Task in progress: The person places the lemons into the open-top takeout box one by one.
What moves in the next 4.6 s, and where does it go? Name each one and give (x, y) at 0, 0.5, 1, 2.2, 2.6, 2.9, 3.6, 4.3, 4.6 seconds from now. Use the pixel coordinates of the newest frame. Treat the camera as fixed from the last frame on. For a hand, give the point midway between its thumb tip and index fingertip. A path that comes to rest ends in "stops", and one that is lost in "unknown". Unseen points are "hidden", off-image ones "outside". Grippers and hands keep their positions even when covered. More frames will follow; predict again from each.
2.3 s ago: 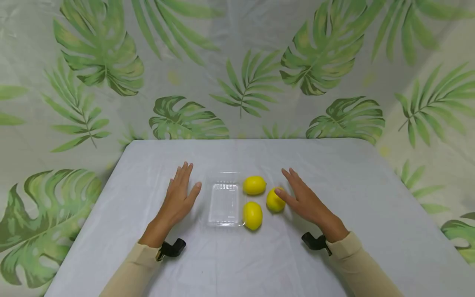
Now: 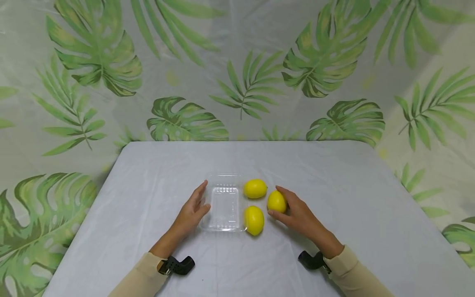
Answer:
yellow lemon: (277, 203) (277, 203) (277, 202) (274, 196) (268, 194) (262, 194) (249, 193) (233, 201) (227, 208)
right hand: (275, 199) (275, 198) (276, 199) (273, 195) (268, 193) (262, 193) (249, 192) (232, 201) (226, 206)

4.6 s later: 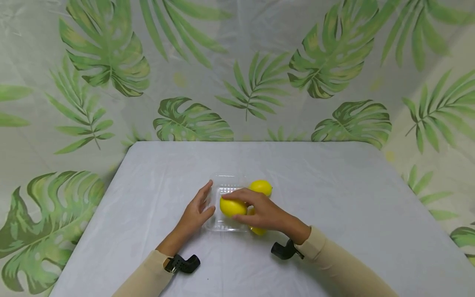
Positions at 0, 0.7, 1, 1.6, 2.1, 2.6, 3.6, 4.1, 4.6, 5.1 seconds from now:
yellow lemon: (233, 207) (228, 216) (227, 218) (227, 220) (227, 220) (227, 219) (228, 216) stops
right hand: (231, 206) (225, 216) (225, 217) (225, 219) (224, 219) (224, 218) (225, 215) (228, 210) (237, 199) (248, 190)

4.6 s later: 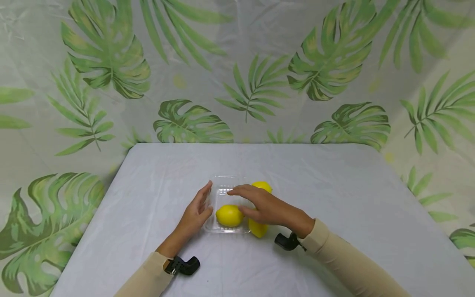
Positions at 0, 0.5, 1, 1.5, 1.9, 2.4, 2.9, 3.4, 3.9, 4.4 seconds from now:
right hand: (237, 201) (248, 191) (255, 187) (257, 187) (257, 189) (259, 189) (258, 190) (259, 190) (263, 189) (266, 182)

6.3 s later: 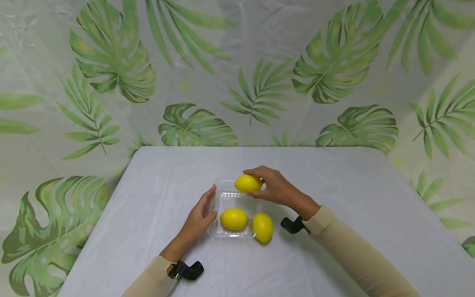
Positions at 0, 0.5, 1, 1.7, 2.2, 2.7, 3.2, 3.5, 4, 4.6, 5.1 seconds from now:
yellow lemon: (248, 184) (240, 186) (236, 189) (234, 193) (234, 198) stops
right hand: (249, 183) (243, 186) (239, 189) (237, 193) (236, 197) (236, 198) (237, 197) (238, 197) (244, 196) (254, 199) (258, 205)

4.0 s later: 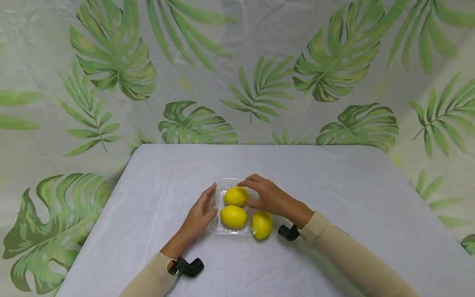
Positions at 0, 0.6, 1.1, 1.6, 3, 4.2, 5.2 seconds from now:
right hand: (244, 194) (254, 197) (258, 203) (263, 211) (264, 220) (267, 224) (270, 219)

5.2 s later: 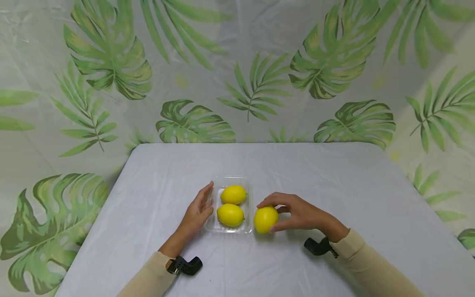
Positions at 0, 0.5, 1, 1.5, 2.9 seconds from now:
yellow lemon: (266, 219) (261, 211) (252, 201) (245, 198) (235, 194)
right hand: (268, 217) (263, 209) (254, 200) (246, 195) (237, 193)

